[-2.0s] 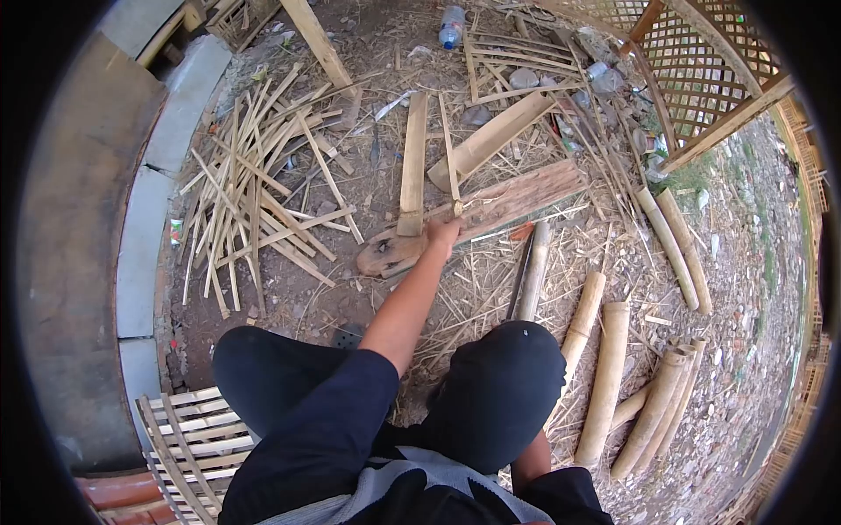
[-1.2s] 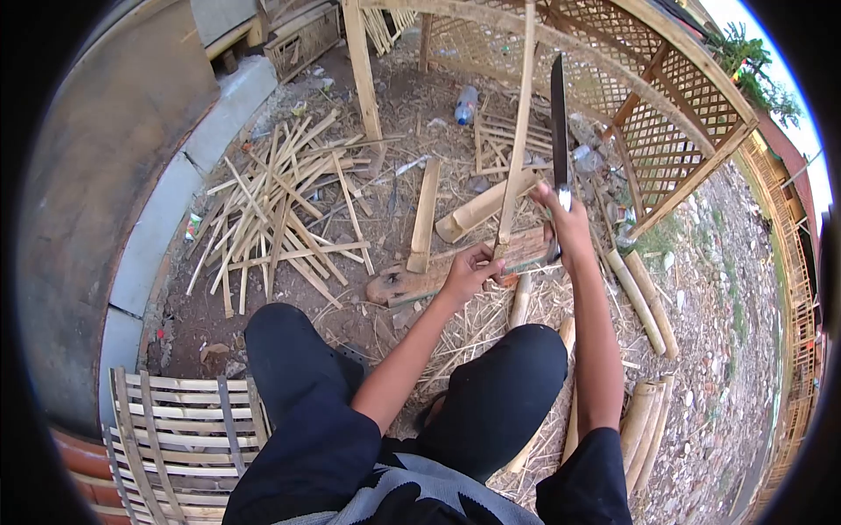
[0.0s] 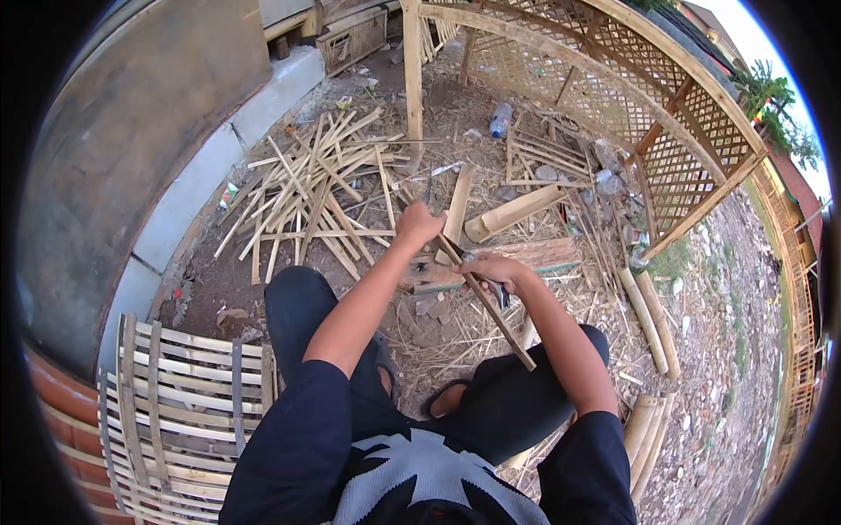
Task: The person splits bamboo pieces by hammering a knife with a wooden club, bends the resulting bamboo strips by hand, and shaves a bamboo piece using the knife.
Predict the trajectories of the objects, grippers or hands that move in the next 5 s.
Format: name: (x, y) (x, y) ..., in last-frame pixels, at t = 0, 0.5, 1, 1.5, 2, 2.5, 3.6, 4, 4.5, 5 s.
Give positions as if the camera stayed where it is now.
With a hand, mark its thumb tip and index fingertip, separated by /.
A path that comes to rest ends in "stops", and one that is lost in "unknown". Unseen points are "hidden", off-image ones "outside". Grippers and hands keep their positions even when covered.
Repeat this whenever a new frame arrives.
thin bamboo strip: (476, 289) (427, 210) (436, 199) (456, 193) (471, 205) (475, 214) (462, 216) (462, 220) (458, 220) (444, 166)
long knife with shiny handle: (470, 261) (466, 256) (496, 218) (495, 238) (486, 267) (469, 271) (480, 257) (485, 261) (492, 219) (462, 272)
left hand: (447, 217)/(423, 212) (428, 201)/(422, 202) (440, 193)/(431, 184) (461, 191)/(455, 179) (490, 184)/(482, 184) (485, 162)/(475, 190) (455, 153)/(460, 181) (452, 153)/(458, 180) (449, 149)/(457, 176) (445, 151)/(452, 176)
right hand: (456, 271)/(466, 279) (462, 265)/(487, 276) (499, 253)/(507, 263) (486, 262)/(488, 274) (467, 294)/(468, 306) (454, 305)/(460, 314) (465, 277)/(473, 284) (466, 285)/(477, 288) (472, 268)/(478, 274) (452, 311)/(462, 315)

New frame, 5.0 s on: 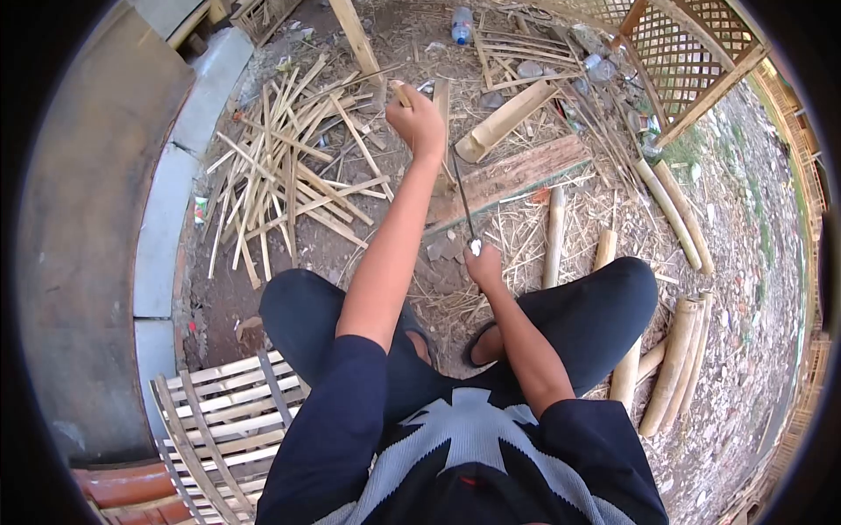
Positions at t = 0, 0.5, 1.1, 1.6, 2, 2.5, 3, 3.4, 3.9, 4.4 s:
thin bamboo strip: (405, 101) (440, 162) (439, 162) (436, 161) (431, 164) (415, 156) (421, 152) (444, 123) (464, 143) (473, 143)
long knife with shiny handle: (467, 210) (478, 233) (479, 231) (499, 163) (466, 220) (486, 220) (487, 212) (483, 226) stops
left hand: (400, 82)/(420, 110) (398, 88)/(417, 114) (399, 90)/(415, 115) (394, 89)/(414, 115) (388, 94)/(408, 120) (360, 92)/(382, 113) (325, 107)/(347, 126) (280, 127)/(301, 139) (319, 183)/(346, 167) (352, 177)/(357, 170)
right hand: (467, 252)/(479, 252) (473, 245)/(485, 242) (473, 243)/(483, 241) (474, 229)/(485, 232) (463, 264)/(474, 267) (469, 270)/(481, 262) (490, 219)/(478, 220) (567, 117)/(551, 118) (568, 122)/(557, 120) (566, 129)/(556, 122)

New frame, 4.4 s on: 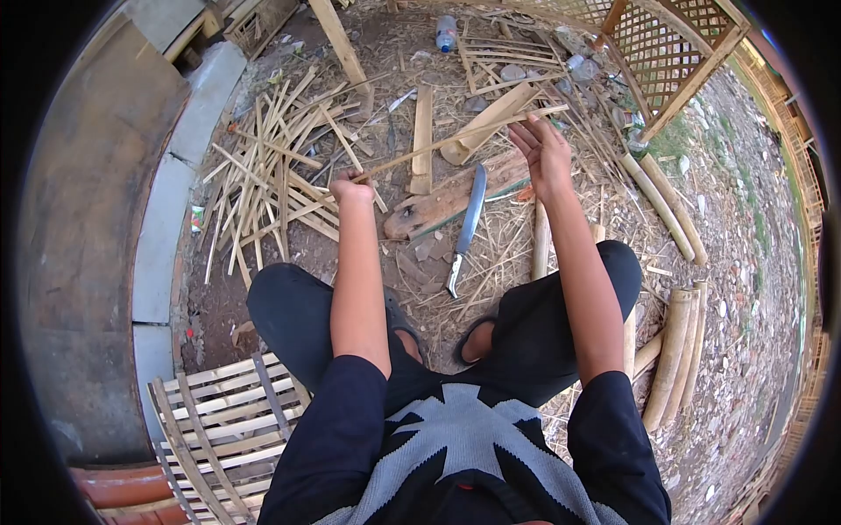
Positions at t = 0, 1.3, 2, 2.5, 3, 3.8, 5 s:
thin bamboo strip: (449, 140) (452, 136) (406, 130) (310, 164) (226, 186) (224, 159) hidden
left hand: (338, 180)/(343, 174) (341, 158)/(352, 156) (298, 156)/(307, 146) (257, 187)/(268, 165) (161, 208)/(169, 182) (189, 177)/(195, 177) (221, 149)/(229, 143)
right hand: (535, 118)/(527, 114) (564, 120)/(557, 124) (532, 113)/(526, 115) (430, 137)/(421, 139) (377, 147)/(353, 165) (230, 175)/(247, 159) (438, 269)/(446, 268)

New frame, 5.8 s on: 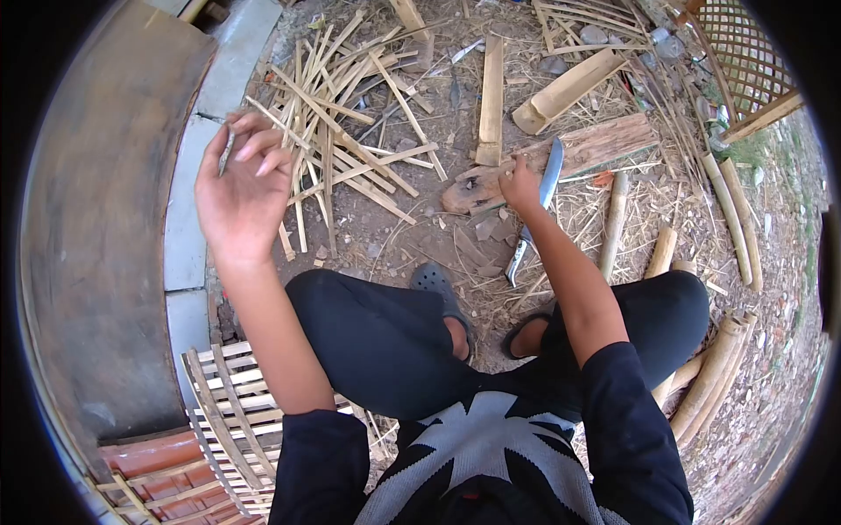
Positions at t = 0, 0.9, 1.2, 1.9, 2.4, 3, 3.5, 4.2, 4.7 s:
wide split bamboo piece: (491, 101) (487, 100) (491, 91) (512, 26) (432, 82) (514, 103) (529, 151) (503, 137) (505, 118)
left hand: (224, 129)/(230, 119) (251, 98)/(252, 91) (281, 87)/(286, 82) (454, 57)/(446, 69) (402, 55)/(411, 71) (499, 120)/(485, 104) (552, 123)/(526, 80) (507, 71)/(475, 71) (494, 52)/(463, 47)
right hand: (501, 175)/(514, 158) (491, 134)/(494, 135) (496, 119)/(497, 122) (542, 71)/(537, 66) (541, 160)/(544, 150) (553, 120)/(563, 87) (551, 128)/(548, 118) (519, 237)/(532, 241) (517, 245)/(523, 248)

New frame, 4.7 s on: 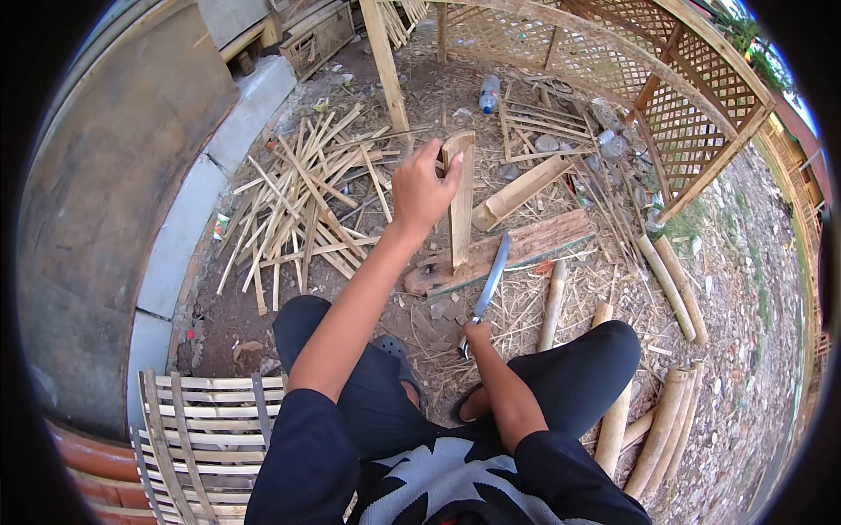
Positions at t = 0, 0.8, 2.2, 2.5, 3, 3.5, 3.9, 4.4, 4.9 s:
long knife with shiny handle: (490, 286) (532, 153) (450, 143) (460, 132) (442, 146) (438, 146) (441, 145) (447, 140) (459, 139)
wide split bamboo piece: (461, 199) (458, 204) (443, 204) (443, 205) (444, 207) (441, 207) (443, 205) (448, 206) (455, 203)
left hand: (460, 158)/(442, 153) (455, 155)/(439, 152) (436, 151)/(421, 139) (436, 151)/(420, 140) (437, 152)/(422, 151) (433, 155)/(422, 152) (437, 153)/(425, 147) (449, 158)/(431, 153) (449, 153)/(443, 192)
right hand: (466, 323)/(471, 327) (529, 240)/(533, 245) (462, 218)/(479, 218) (460, 211)/(480, 210) (457, 224)/(478, 222) (452, 224)/(473, 221) (452, 223)/(473, 219) (457, 218)/(479, 222) (473, 203)/(482, 219)

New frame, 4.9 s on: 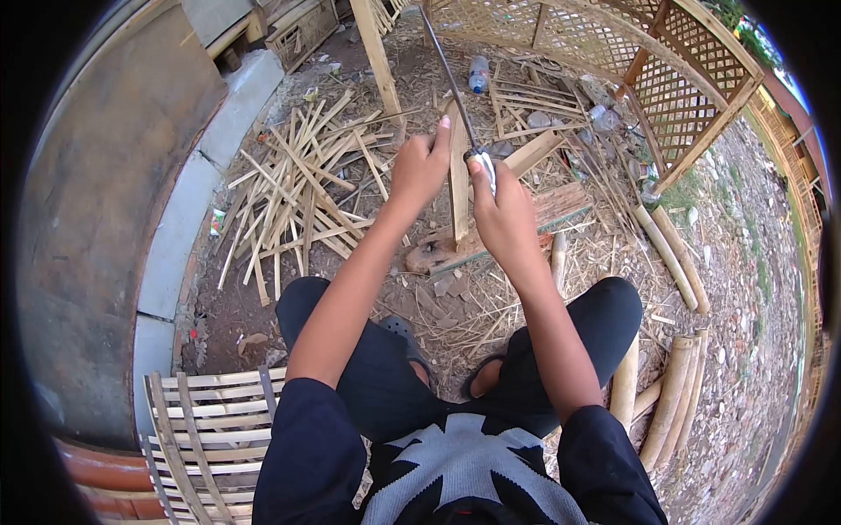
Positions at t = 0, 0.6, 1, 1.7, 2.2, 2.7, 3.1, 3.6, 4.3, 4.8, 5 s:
long knife with shiny handle: (460, 105) (489, 111) (496, 106) (484, 109) (489, 122) (489, 119) (478, 108) stops
wide split bamboo piece: (457, 171) (478, 146) (484, 143) (471, 167) (470, 171) (467, 167) (461, 167) stops
left hand: (449, 122)/(445, 162) (485, 157)/(502, 187) (483, 157)/(508, 183) (464, 122)/(444, 107) (468, 127)/(454, 126) (464, 124)/(449, 125) (456, 119)/(439, 126) (457, 124)/(442, 128) stops
right hand: (478, 166)/(486, 182) (489, 172)/(478, 183) (498, 169)/(485, 180) (489, 177)/(495, 189) (496, 191)/(508, 187) (492, 186)/(501, 188) (482, 173)/(493, 174) (479, 173)/(490, 176) (475, 169)/(488, 177) stops

